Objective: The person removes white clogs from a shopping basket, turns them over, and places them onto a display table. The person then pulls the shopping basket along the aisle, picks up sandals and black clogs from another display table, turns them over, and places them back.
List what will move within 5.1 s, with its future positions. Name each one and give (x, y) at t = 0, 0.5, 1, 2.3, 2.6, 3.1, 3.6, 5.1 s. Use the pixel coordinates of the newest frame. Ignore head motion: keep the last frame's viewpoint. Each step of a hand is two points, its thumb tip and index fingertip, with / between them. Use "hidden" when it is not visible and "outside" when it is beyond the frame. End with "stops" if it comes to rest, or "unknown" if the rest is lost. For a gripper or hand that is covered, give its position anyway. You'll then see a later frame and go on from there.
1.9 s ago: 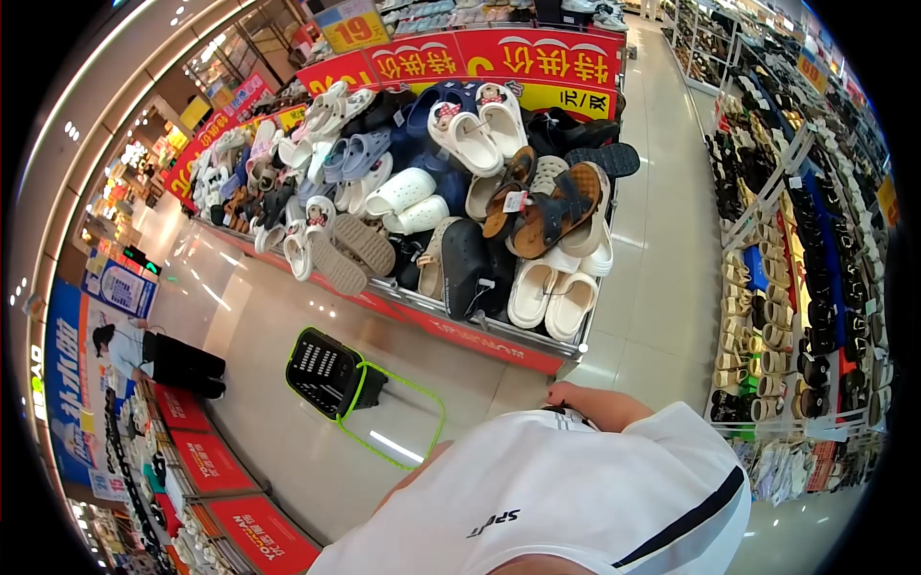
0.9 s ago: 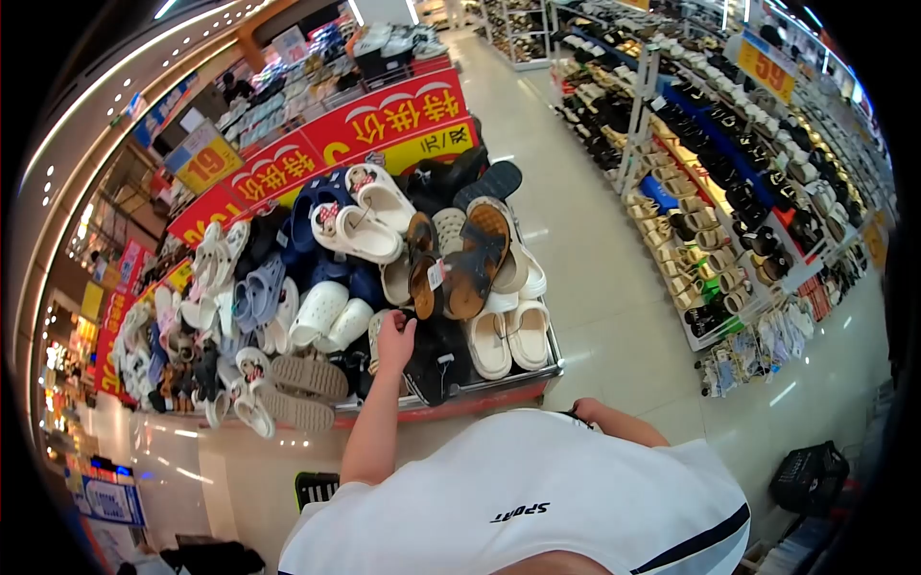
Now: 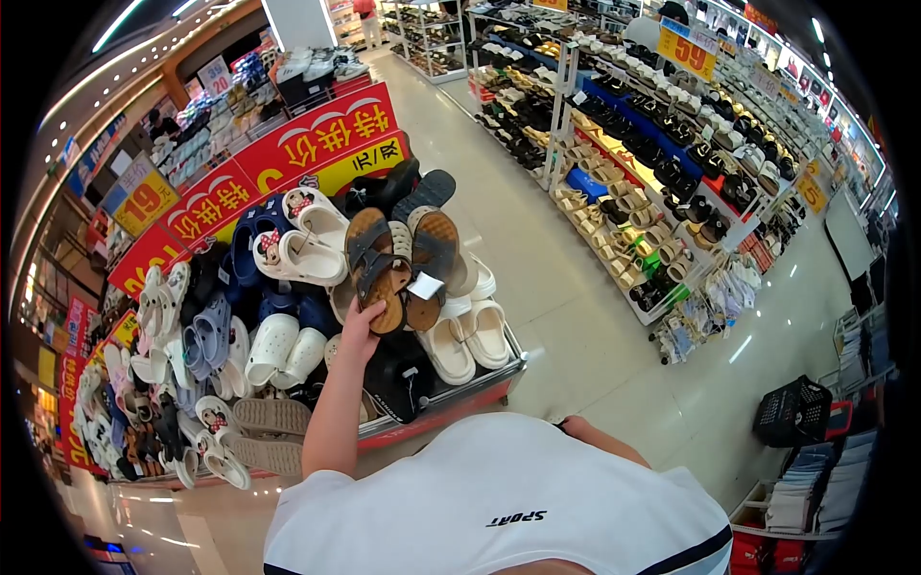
pair of brown sandals with black straps: (400, 267) (551, 268) (628, 273) (538, 183) (516, 157) (498, 112) (471, 98) (427, 76)
left hand: (383, 303)/(377, 287) (556, 300)/(541, 276) (634, 295)/(616, 276) (541, 182)/(519, 178) (523, 157)/(501, 157) (504, 108)/(487, 108) (471, 95)/(458, 96) (435, 64)/(420, 72)
right hand: (559, 426)/(563, 427) (578, 352)/(560, 354) (671, 307)/(663, 297) (569, 185)/(564, 179) (547, 154)/(542, 149) (523, 102)/(517, 99) (487, 85)/(488, 85) (445, 65)/(441, 68)

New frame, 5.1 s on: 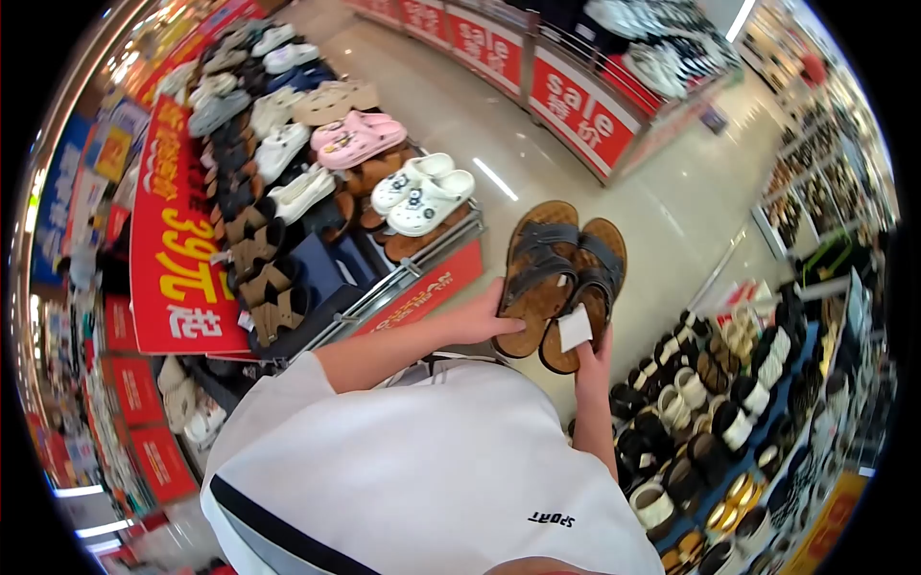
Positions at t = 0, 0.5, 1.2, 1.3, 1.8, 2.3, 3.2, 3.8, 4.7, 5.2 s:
pair of brown sandals with black straps: (561, 283) (586, 183) (478, 111) (476, 108) (499, 65) (507, 44) outside outside (431, 30) (419, 113)
left hand: (522, 327)/(512, 279) (558, 226)/(547, 195) (480, 157)/(452, 135) (481, 153)/(450, 133) (514, 97)/(479, 92) (532, 66)/(493, 69) (467, 22)/(467, 26) outside/(435, 5) (439, 39)/(434, 31) (426, 135)/(411, 126)
right hand: (578, 337)/(599, 314) (623, 232)/(633, 210) (528, 128)/(524, 113) (525, 121)/(520, 109) (537, 64)/(532, 61) (542, 44)/(534, 42) outside outside (453, 18)/(435, 26) (444, 71)/(411, 90)

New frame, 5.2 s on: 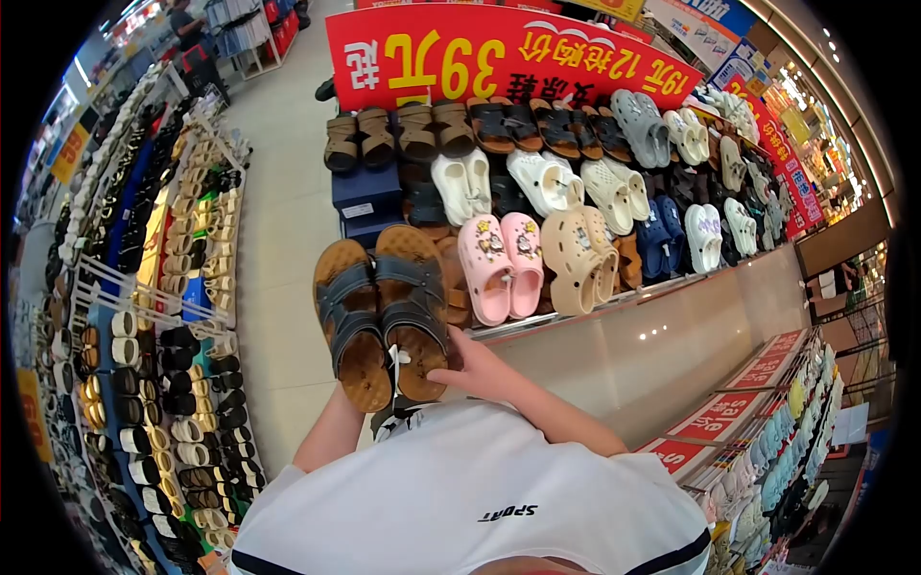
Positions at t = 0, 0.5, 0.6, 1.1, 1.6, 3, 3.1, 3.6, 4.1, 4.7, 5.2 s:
pair of brown sandals with black straps: (383, 315) (306, 295) (304, 296) (342, 305) (473, 234) (644, 267) (644, 265) (642, 267) (655, 274) (660, 273) (587, 223)
pair of plain white clogs: (462, 185) (462, 185) (462, 185) (462, 185) (462, 185) (462, 185) (462, 185) (462, 185) (464, 179) (447, 204) (389, 257)
left hand: (358, 312)/(389, 304) (311, 320)/(331, 307) (310, 321)/(329, 307) (331, 323)/(342, 305) (415, 270)/(403, 243) (526, 276)/(537, 274) (520, 278)/(524, 275) (536, 285)/(545, 277) (483, 201)/(473, 197) (457, 192)/(449, 188) (376, 256)/(366, 270)
right hand: (429, 375)/(434, 325) (398, 323)/(391, 308) (418, 265)/(416, 256) (422, 246)/(405, 236) (449, 261)/(445, 255) (665, 286)/(665, 279) (663, 284)/(664, 276) (661, 287)/(662, 280) (672, 299)/(675, 291) (663, 266)/(664, 263) (582, 193)/(589, 193)

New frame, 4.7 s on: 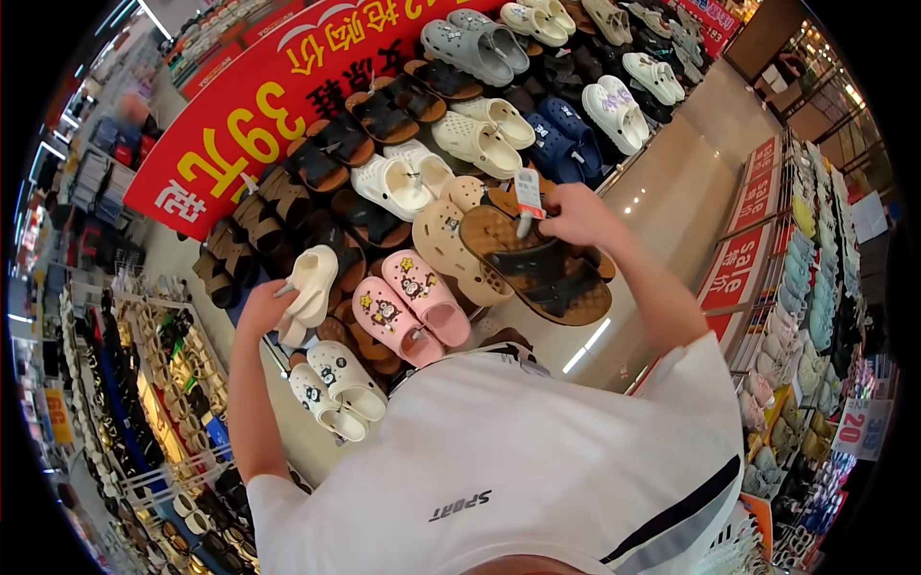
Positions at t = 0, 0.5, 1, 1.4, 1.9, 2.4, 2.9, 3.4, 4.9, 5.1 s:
pair of brown sandals with black straps: (537, 256) (431, 243) (352, 249) (315, 284) (312, 280) (324, 263) stops
pair of plain white clogs: (307, 292) (277, 397) (284, 462) (282, 458) (277, 408) (326, 243) (427, 106) (431, 99) (406, 143) (406, 143)
left hand: (295, 293)/(291, 288) (258, 421)/(260, 434) (278, 496)/(281, 509) (272, 489)/(279, 505) (262, 440)/(269, 452) (307, 250)/(310, 257) (439, 107)/(426, 114) (458, 107)/(446, 111) (457, 531)/(450, 525) (476, 545)/(468, 543)
right hand: (547, 230)/(552, 217) (404, 208)/(418, 194) (308, 229)/(327, 224) (292, 255)/(299, 246) (294, 253)/(306, 241) (450, 312)/(447, 307) (523, 271)/(518, 272) (537, 264)/(532, 267) (398, 551)/(398, 548) outside

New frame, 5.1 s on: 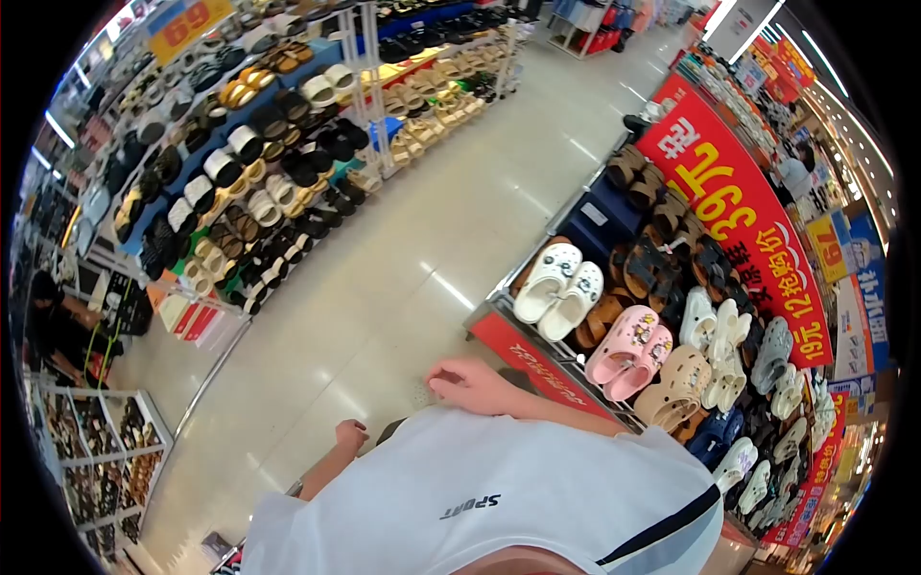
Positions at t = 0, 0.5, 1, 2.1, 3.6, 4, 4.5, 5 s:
left hand: (366, 438)/(363, 428) (345, 436)/(341, 433) (322, 323)/(320, 315) (379, 124)/(386, 125) (496, 71)/(502, 74) (515, 64)/(526, 67) (540, 55)/(541, 56) (590, 58)/(587, 60)
right hand: (435, 385)/(432, 384) (348, 358)/(349, 358) (386, 178)/(383, 182) (449, 67)/(450, 72) (563, 125)/(560, 131) (571, 113)/(568, 117) (593, 113)/(589, 117) (618, 90)/(615, 94)

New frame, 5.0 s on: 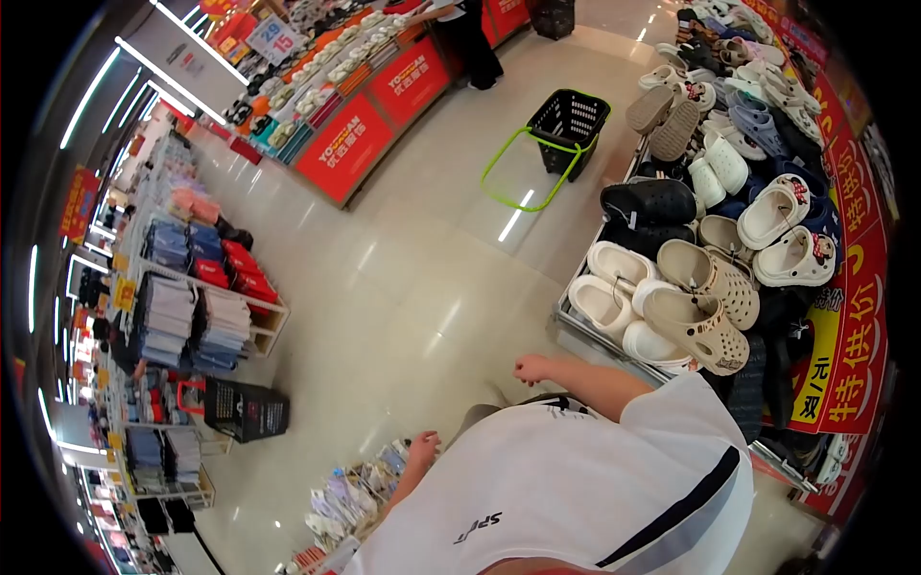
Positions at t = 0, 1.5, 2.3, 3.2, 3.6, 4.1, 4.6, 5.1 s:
left hand: (437, 436)/(436, 433) (398, 260)/(398, 261) (437, 164)/(437, 167) (428, 138)/(429, 143) (424, 138)/(426, 142) (437, 129)/(438, 134) (443, 131)/(444, 136) (460, 136)/(458, 140)
right hand: (515, 375)/(518, 376) (511, 269)/(516, 280) (524, 243)/(526, 250) (499, 173)/(504, 183) (506, 163)/(509, 171) (502, 180)/(501, 188) (496, 185)/(493, 194) (498, 201)/(498, 210)

